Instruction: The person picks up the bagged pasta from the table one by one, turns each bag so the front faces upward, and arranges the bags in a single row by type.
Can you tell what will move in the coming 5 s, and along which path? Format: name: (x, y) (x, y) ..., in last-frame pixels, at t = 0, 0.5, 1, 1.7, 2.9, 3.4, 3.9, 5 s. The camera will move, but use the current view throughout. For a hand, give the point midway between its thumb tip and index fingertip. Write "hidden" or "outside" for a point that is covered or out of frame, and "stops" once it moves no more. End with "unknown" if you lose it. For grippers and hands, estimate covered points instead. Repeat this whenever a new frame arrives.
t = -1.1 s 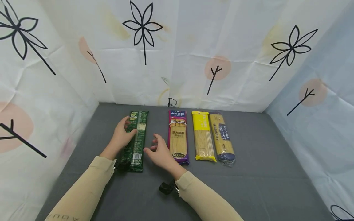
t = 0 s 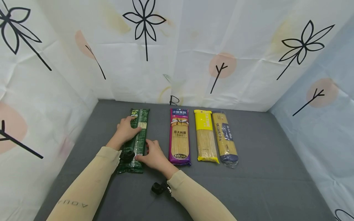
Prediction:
green Olivoila spaghetti bag: (136, 139) (136, 140) (136, 140) (144, 133) (150, 122) (147, 124) (147, 126) (149, 133)
left hand: (136, 123) (139, 119) (136, 120) (141, 111) (141, 111) (137, 114) (138, 114) (145, 118)
right hand: (138, 148) (139, 148) (139, 149) (141, 147) (152, 142) (147, 148) (145, 148) (151, 151)

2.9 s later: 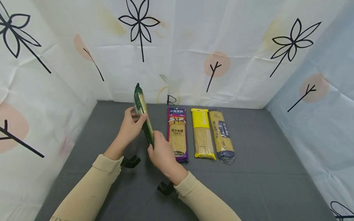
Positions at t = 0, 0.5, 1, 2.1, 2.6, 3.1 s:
green Olivoila spaghetti bag: (145, 120) (143, 123) (143, 124) (146, 131) (148, 137) (148, 138)
left hand: (138, 110) (134, 114) (135, 114) (142, 117) (142, 127) (139, 133)
right hand: (148, 140) (144, 145) (142, 146) (149, 148) stops

